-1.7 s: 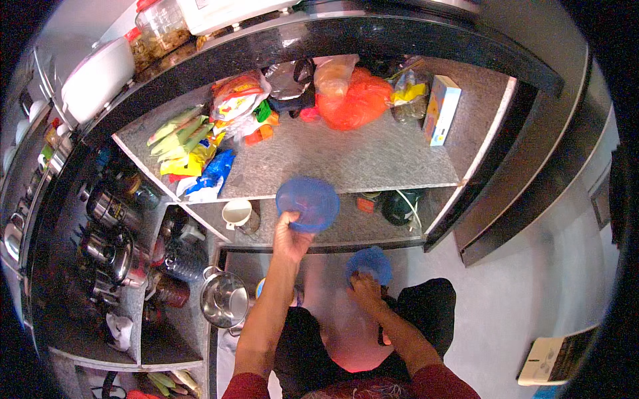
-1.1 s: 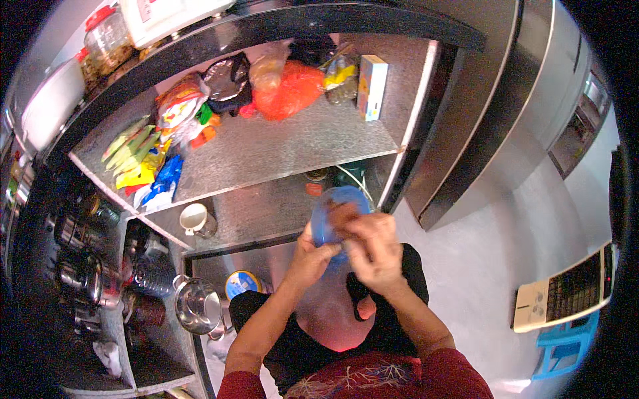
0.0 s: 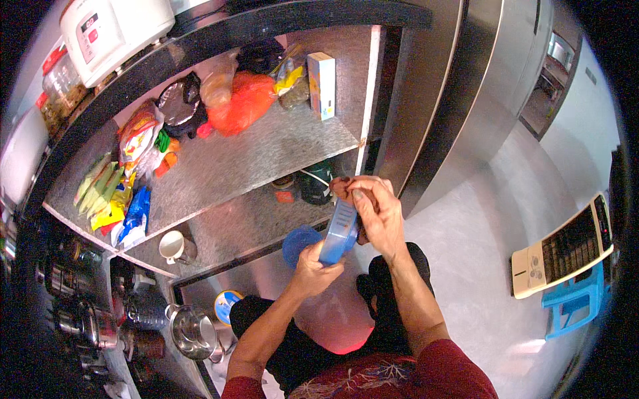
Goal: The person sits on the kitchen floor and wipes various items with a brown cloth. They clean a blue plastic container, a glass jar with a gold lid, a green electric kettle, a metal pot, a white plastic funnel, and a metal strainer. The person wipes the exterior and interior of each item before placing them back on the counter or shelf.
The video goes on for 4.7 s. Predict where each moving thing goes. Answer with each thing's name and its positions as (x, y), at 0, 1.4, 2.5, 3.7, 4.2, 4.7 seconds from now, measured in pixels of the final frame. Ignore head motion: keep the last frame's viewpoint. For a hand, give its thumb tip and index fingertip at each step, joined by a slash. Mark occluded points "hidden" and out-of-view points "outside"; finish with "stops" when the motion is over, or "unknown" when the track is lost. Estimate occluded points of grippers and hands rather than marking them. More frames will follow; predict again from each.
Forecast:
round blue plastic lid: (340, 230) (329, 255) (314, 224) (312, 220) (324, 233) (308, 224)
brown cloth: (345, 192) (323, 217) (336, 196) (319, 221) (334, 212) (324, 226)
left hand: (340, 260)/(341, 245) (348, 266)/(341, 241) (314, 243)/(302, 204) (295, 223)/(305, 205) (333, 238)/(332, 229) (306, 230)/(303, 215)
right hand: (356, 194)/(354, 188) (335, 239)/(327, 222) (345, 216)/(343, 196) (330, 244)/(324, 225) (339, 223)/(338, 212) (324, 253)/(323, 231)

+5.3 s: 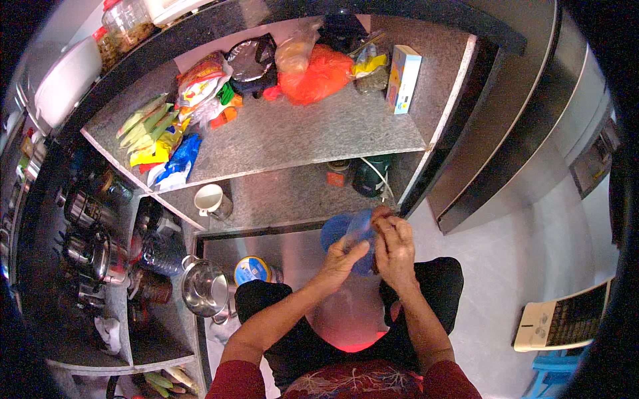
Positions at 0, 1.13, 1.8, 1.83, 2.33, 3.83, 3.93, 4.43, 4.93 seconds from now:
round blue plastic lid: (359, 235) (362, 238) (340, 212) (342, 214) (352, 209) (343, 234) stops
blue plastic pitcher: (335, 233) (335, 233) (335, 233) (335, 233) (335, 233) (335, 233) (335, 233) (335, 233) (353, 239)
brown cloth: (380, 215) (390, 211) (376, 273) (374, 272) (369, 268) (436, 235) (436, 236) (431, 240) (429, 238)
left hand: (365, 242)/(367, 231) (355, 254)/(356, 222) (325, 225)/(321, 196) (327, 226)/(323, 197) (335, 220)/(338, 201) (340, 248)/(333, 220) (341, 250)/(337, 223) (345, 249)/(341, 222) (345, 257)/(333, 243)
right hand: (382, 235)/(383, 220) (395, 226)/(396, 216) (368, 248)/(361, 252) (369, 247)/(361, 250) (375, 237)/(367, 236) (441, 215)/(439, 213) (444, 216)/(440, 215) (440, 220)/(435, 217) (440, 216)/(431, 217)

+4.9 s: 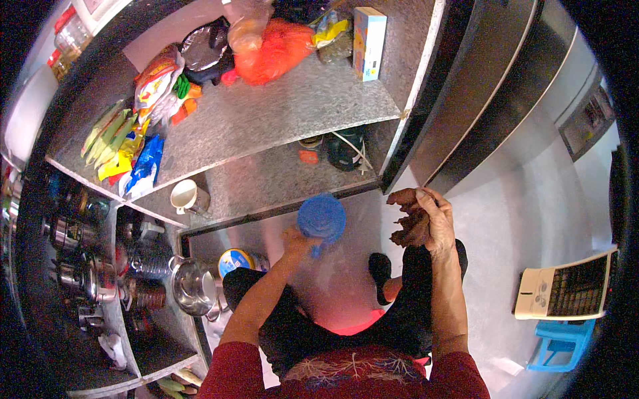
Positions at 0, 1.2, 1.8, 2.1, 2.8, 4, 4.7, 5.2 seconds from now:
round blue plastic lid: (321, 216) (317, 52) (313, 18) (323, 20) (328, 13) stops
blue plastic pitcher: (321, 229) (328, 92) (321, 53) (328, 51) (332, 41) stops
brown cloth: (409, 216) (423, 215) (406, 214) (403, 214) (401, 215) (273, 239) (260, 282) (271, 296)
clear jar with gold lid and orange label: (310, 150) (310, 150) (310, 150) (310, 150) (310, 150) (310, 150) (315, 158) (297, 177)
left hand: (327, 238)/(314, 225) (307, 104)/(305, 126) (322, 41)/(313, 57) (346, 35)/(334, 48) (364, 40)/(347, 49) (264, 228)/(270, 223) (257, 289)/(268, 274) (266, 287)/(278, 281)
right hand: (420, 192)/(410, 193) (441, 190)/(425, 192) (421, 190)/(409, 195) (416, 190)/(404, 195) (410, 193)/(402, 193) (283, 213)/(281, 208) (314, 150)/(314, 135) (303, 173)/(301, 152)

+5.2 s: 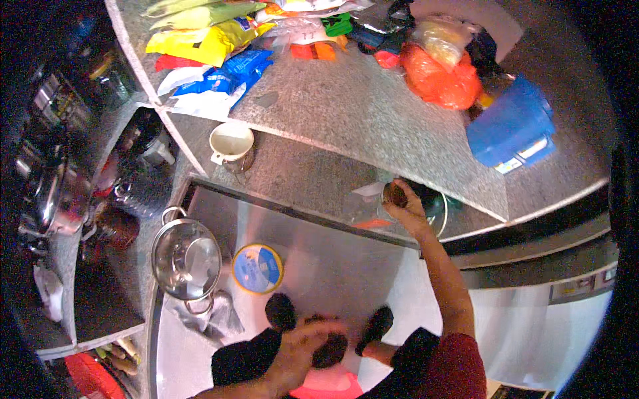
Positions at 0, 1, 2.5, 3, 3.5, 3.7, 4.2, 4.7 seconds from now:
brown cloth: (329, 345) (441, 345) (473, 386) (467, 361) (492, 336) (476, 353) (487, 385) (494, 398)
clear jar with gold lid and orange label: (380, 205) (463, 363) (453, 330) (455, 323) (455, 358) (460, 362) (470, 372) (465, 391)
left hand: (331, 335)/(340, 328) (436, 377)/(461, 323) (435, 360)/(446, 311) (444, 352)/(444, 300) (439, 379)/(449, 338) (451, 373)/(459, 328) (450, 390)/(477, 348) outside/(482, 383)
right hand: (388, 205)/(397, 182) (471, 363)/(499, 337) (489, 377)/(500, 363) (480, 362)/(497, 336) (492, 328)/(490, 313) (477, 335)/(491, 322) (483, 389)/(491, 380) outside

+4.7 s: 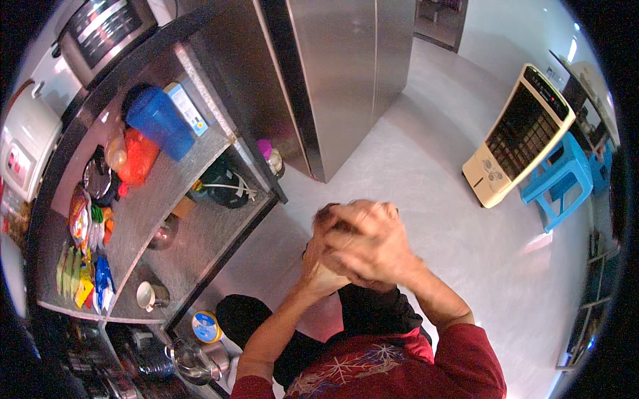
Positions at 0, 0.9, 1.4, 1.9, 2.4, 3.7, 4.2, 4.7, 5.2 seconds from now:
brown cloth: (335, 231) (384, 241) (374, 244) (372, 261) (375, 253) (396, 258) (373, 237) (387, 265) (378, 248)
clear jar with gold lid and orange label: (334, 249) (362, 248) (348, 246) (341, 247) (336, 239) (365, 262) (360, 273) (367, 271) (358, 274)
left hand: (363, 266)/(347, 222) (376, 271)/(360, 221) (361, 276)/(327, 220) (352, 275)/(319, 222) (339, 269)/(310, 213) (370, 284)/(358, 234) (375, 288)/(357, 237) (378, 283)/(363, 234) (371, 290)/(358, 239)
right hand: (345, 244)/(340, 231) (381, 228)/(377, 213) (388, 226)/(377, 210) (375, 216)/(361, 212) (354, 242)/(353, 213) (382, 221)/(380, 209) (367, 262)/(357, 242) (370, 231)/(366, 214) (371, 276)/(365, 249)

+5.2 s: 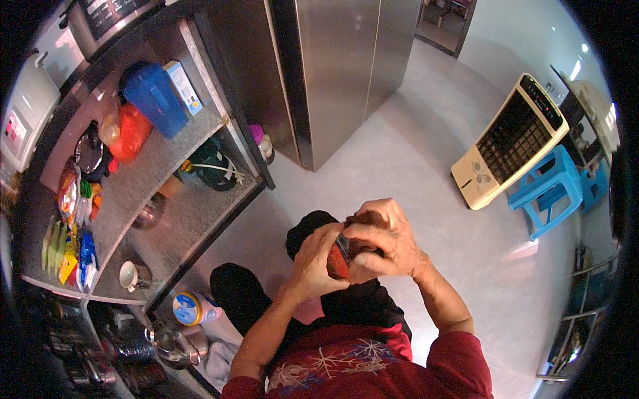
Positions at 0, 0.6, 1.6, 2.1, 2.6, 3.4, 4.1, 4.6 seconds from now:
brown cloth: (363, 231) (373, 217) (335, 236) (344, 214) (334, 244) (307, 261) (317, 220) (297, 205)
clear jar with gold lid and orange label: (341, 258) (352, 250) (310, 226) (314, 241) (305, 245) (289, 247) (288, 237) (294, 251)
left hand: (354, 275)/(344, 223) (348, 273)/(337, 222) (327, 262)/(292, 210) (313, 267)/(279, 217) (337, 278)/(279, 223) (289, 267)/(274, 219) (255, 234)/(278, 207) (261, 240)/(282, 221)
right hand: (354, 259)/(350, 231) (387, 211)/(391, 194) (343, 255)/(348, 242) (346, 211)/(340, 199) (330, 253)/(336, 236) (306, 277)/(303, 264) (323, 236)/(323, 216) (306, 207)/(305, 188)

